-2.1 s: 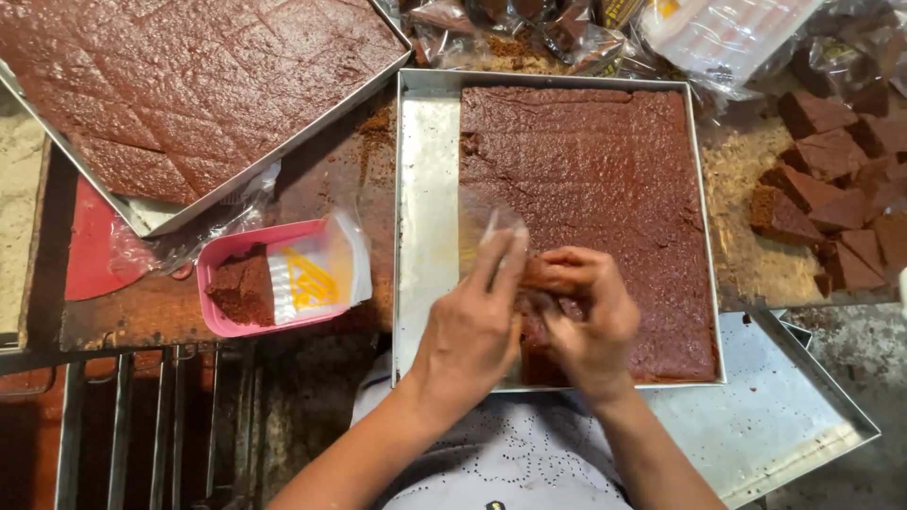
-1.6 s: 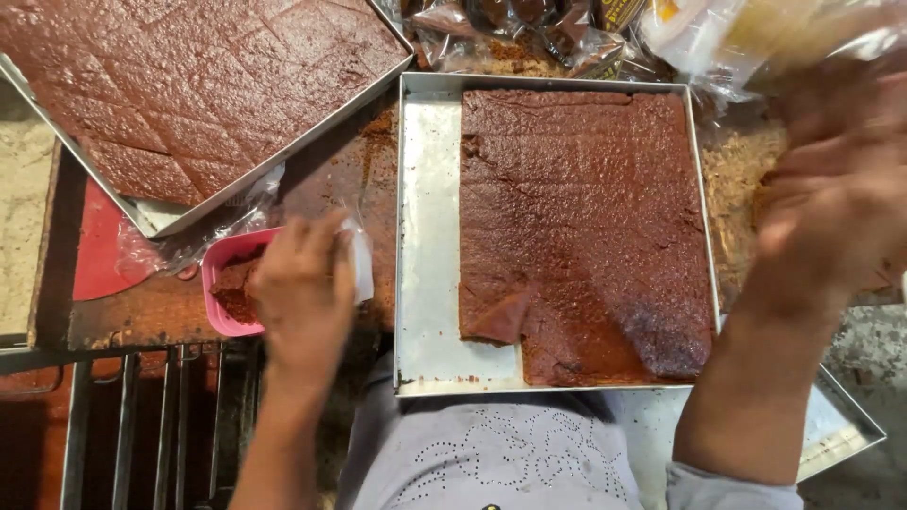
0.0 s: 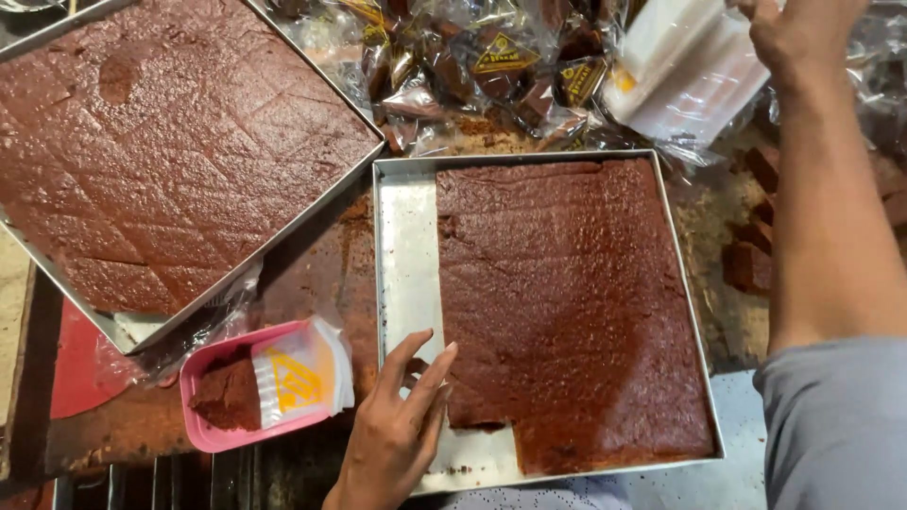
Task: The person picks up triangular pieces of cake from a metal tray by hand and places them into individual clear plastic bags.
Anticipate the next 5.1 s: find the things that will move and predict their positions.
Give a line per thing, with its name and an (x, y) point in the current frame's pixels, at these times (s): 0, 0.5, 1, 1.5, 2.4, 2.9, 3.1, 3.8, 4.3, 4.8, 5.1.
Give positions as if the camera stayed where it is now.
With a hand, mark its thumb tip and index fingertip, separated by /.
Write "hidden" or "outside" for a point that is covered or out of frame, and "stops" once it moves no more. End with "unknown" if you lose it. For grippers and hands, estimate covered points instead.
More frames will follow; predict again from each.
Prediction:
large clear pack of plastic bags: hidden (679, 73) (698, 91) (725, 117) outside outside outside (139, 246) outside outside outside
left hand: (448, 391)/(454, 345) (430, 395)/(449, 352) (421, 397)/(437, 363) (504, 281)/(500, 213) outside outside outside (113, 383)/(83, 359) outside outside outside

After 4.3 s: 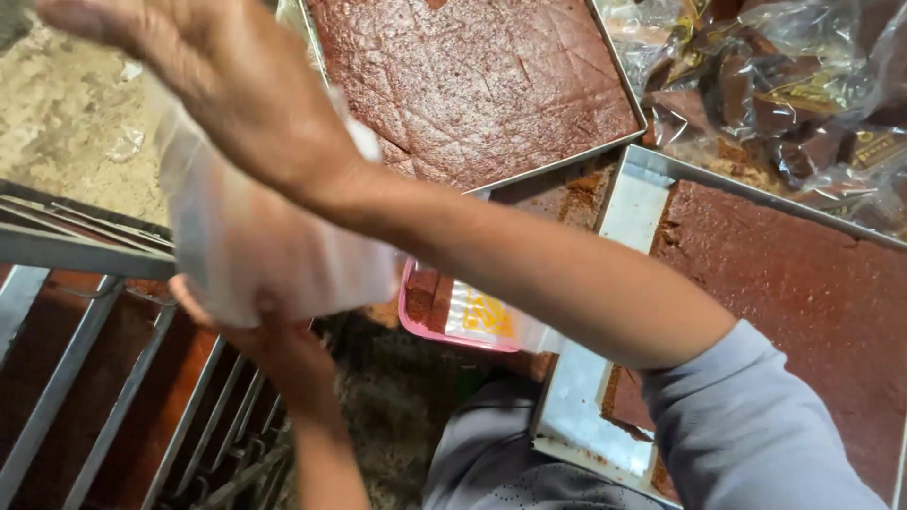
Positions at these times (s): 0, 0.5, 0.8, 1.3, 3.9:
large clear pack of plastic bags: (276, 227) (310, 255) (325, 232) (360, 224) (349, 229)
left hand: (265, 292)/(179, 286) (276, 292)/(232, 275) (272, 267)/(250, 250) (294, 276)/(240, 273) (297, 277)/(256, 295)
right hand: (99, 2)/outside (230, 114)/(278, 164) (318, 142)/(348, 124) (548, 175)/(540, 169) outside

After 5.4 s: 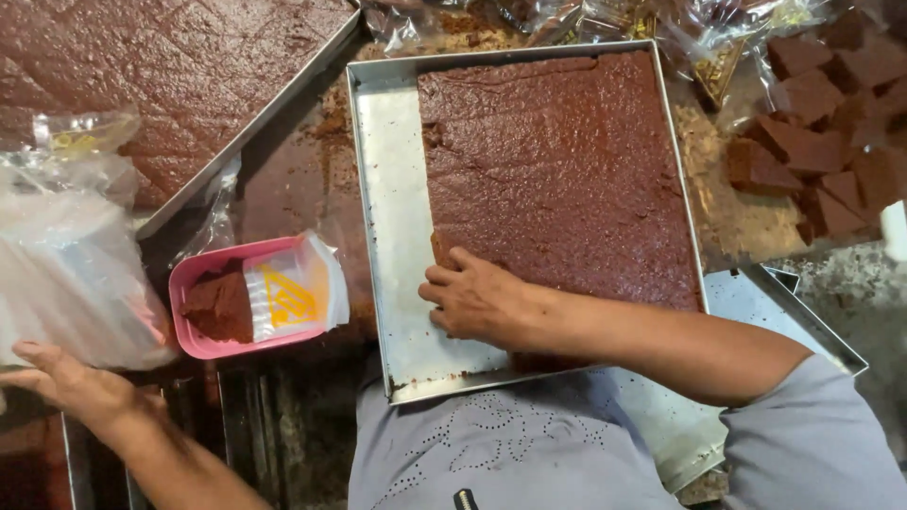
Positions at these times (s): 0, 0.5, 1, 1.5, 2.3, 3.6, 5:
large clear pack of plastic bags: (71, 269) (59, 295) stops
triangular cake piece: hidden (531, 257) (553, 267) (538, 270) (480, 246) hidden hidden
triangular cake piece: hidden hidden hidden hidden hidden (486, 243) (547, 261)
small clear bag with yellow label: hidden hidden (312, 291) (332, 276) (480, 233) hidden hidden
small clear bag with yellow label: hidden hidden hidden hidden hidden (301, 285) (410, 229)
left hand: (19, 351)/outside (325, 288)/(299, 253) (294, 317)/(304, 268) (328, 330)/(352, 242) (509, 311)/(542, 244) (299, 298)/(318, 277) (409, 285)/(418, 217)
right hand: (468, 324)/(452, 315) (530, 280)/(544, 247) (551, 264)/(566, 252) (565, 298)/(555, 258) (505, 293)/(513, 258) (503, 270)/(523, 226) (534, 275)/(531, 252)

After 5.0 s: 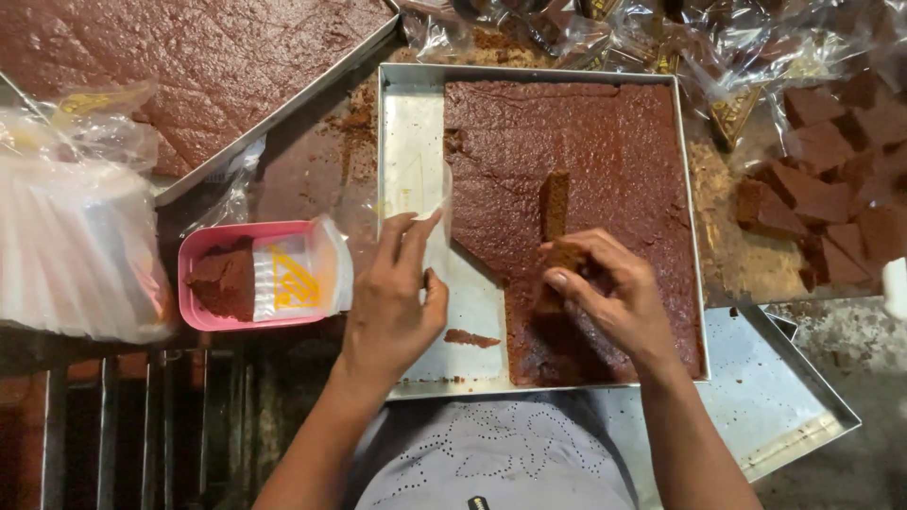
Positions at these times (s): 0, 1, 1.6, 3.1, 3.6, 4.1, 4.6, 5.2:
triangular cake piece: (554, 207) (554, 207) (557, 220) (482, 263) hidden hidden hidden hidden
triangular cake piece: hidden hidden hidden hidden (480, 234) (535, 208) (554, 249) (511, 254)
small clear bag with yellow label: hidden (319, 265) (315, 267) (489, 253) hidden hidden hidden hidden
small clear bag with yellow label: hidden hidden hidden hidden hidden (318, 269) (342, 226) (472, 248)
left hand: (425, 275)/(443, 208) (327, 272)/(308, 225) (309, 281)/(295, 282) (488, 313)/(529, 261) (320, 284)/(325, 258) (312, 289)/(330, 280) (399, 296)/(417, 235) (474, 299)/(499, 223)
right hand: (547, 281)/(547, 258) (857, 146)/(864, 168) (569, 224)/(574, 189) (528, 325)/(517, 304) (488, 277)/(502, 220) (521, 227)/(554, 196) (554, 262)/(566, 228) (513, 275)/(535, 255)

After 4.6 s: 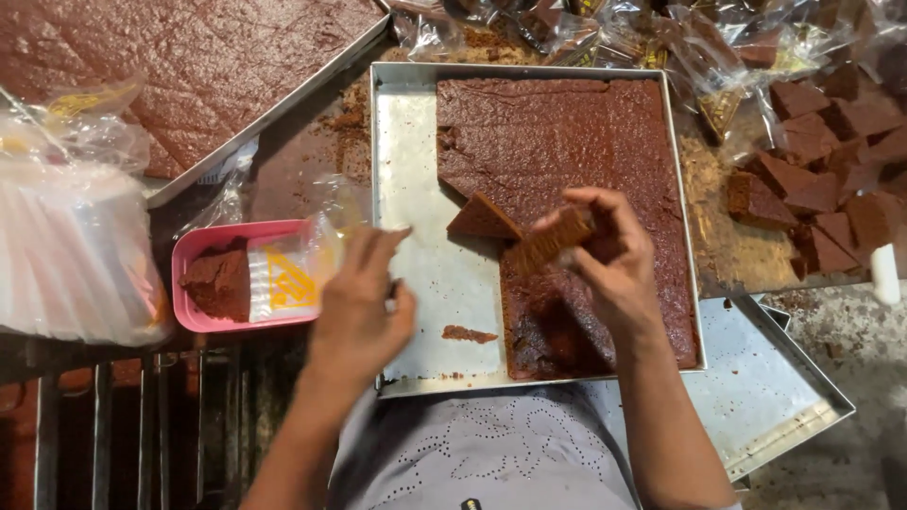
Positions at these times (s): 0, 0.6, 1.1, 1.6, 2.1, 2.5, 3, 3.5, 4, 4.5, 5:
triangular cake piece: (548, 242) (506, 248) (510, 259) hidden hidden hidden hidden hidden hidden hidden hidden
triangular cake piece: (482, 220) (482, 220) (482, 220) (468, 221) (529, 234) (456, 296) (471, 224) hidden hidden hidden hidden
triangular cake piece: hidden hidden hidden (466, 197) (466, 197) (466, 197) (467, 193) (467, 191) (534, 189) (496, 277) (440, 225)
small clear bag with yellow label: (337, 224) (468, 242) (512, 247) hidden hidden hidden hidden hidden hidden hidden hidden
small clear bag with yellow label: hidden hidden hidden hidden (313, 269) (348, 251) (481, 213) hidden hidden hidden hidden
small clear bag with yellow label: hidden hidden hidden hidden hidden hidden hidden hidden (313, 267) (349, 243) (454, 221)
left hand: (396, 293)/(413, 231) (471, 294)/(494, 216) (429, 279)/(453, 235) (309, 277)/(317, 262) (323, 276)/(313, 267) (413, 297)/(422, 222) (494, 300)/(539, 256) (314, 286)/(321, 245) (319, 282)/(305, 275) (408, 284)/(422, 230) (491, 294)/(530, 245)
right hand: (549, 255)/(560, 221) (509, 269)/(530, 248) (533, 250)/(520, 238) (489, 227)/(472, 201) (547, 240)/(538, 212) (480, 309)/(472, 267) (494, 286)/(488, 255) (466, 225)/(483, 172) (547, 217)/(547, 177) (512, 289)/(509, 247) (476, 287)/(472, 276)

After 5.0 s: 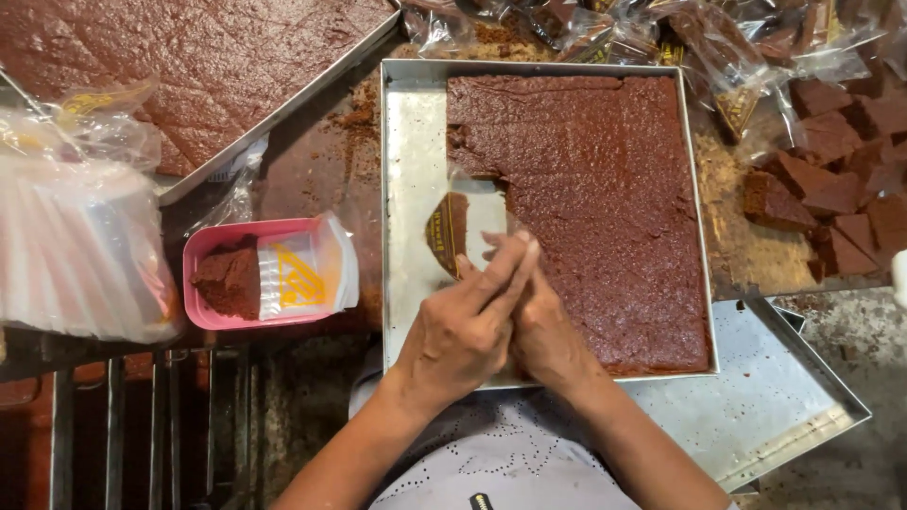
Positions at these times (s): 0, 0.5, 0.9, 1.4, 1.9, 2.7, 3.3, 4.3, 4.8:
pink plastic tub: (262, 272) (264, 277) (305, 244) stops
triangular cake piece: (453, 234) (480, 255) (467, 259) hidden hidden hidden hidden hidden hidden
triangular cake piece: (656, 93) (656, 93) (656, 93) (656, 93) (669, 98) (593, 209) (503, 208) hidden hidden
triangular cake piece: hidden hidden hidden hidden hidden (647, 92) (647, 92) (576, 195) (478, 203)
small clear bag with yellow label: (465, 227) (496, 252) (491, 256) hidden hidden hidden hidden hidden hidden
small clear bag with yellow label: hidden hidden hidden hidden (360, 232) (379, 208) (517, 205) hidden hidden
small clear bag with yellow label: hidden hidden hidden hidden hidden hidden hidden (369, 218) (485, 187)
left hand: (501, 300)/(542, 252) (337, 317)/(317, 306) (374, 292)/(361, 295) (369, 258)/(371, 217) (358, 263)/(375, 219) (429, 251)/(443, 193) (516, 286)/(557, 221) (384, 265)/(404, 214) (515, 262)/(547, 206)
right hand: (486, 293)/(482, 281) (505, 291)/(496, 277) (503, 292)/(493, 286) (789, 34)/(821, 11) (644, 89)/(668, 90) (622, 234)/(607, 195) (559, 286)/(532, 257) (592, 215)/(579, 174) (506, 268)/(513, 238)

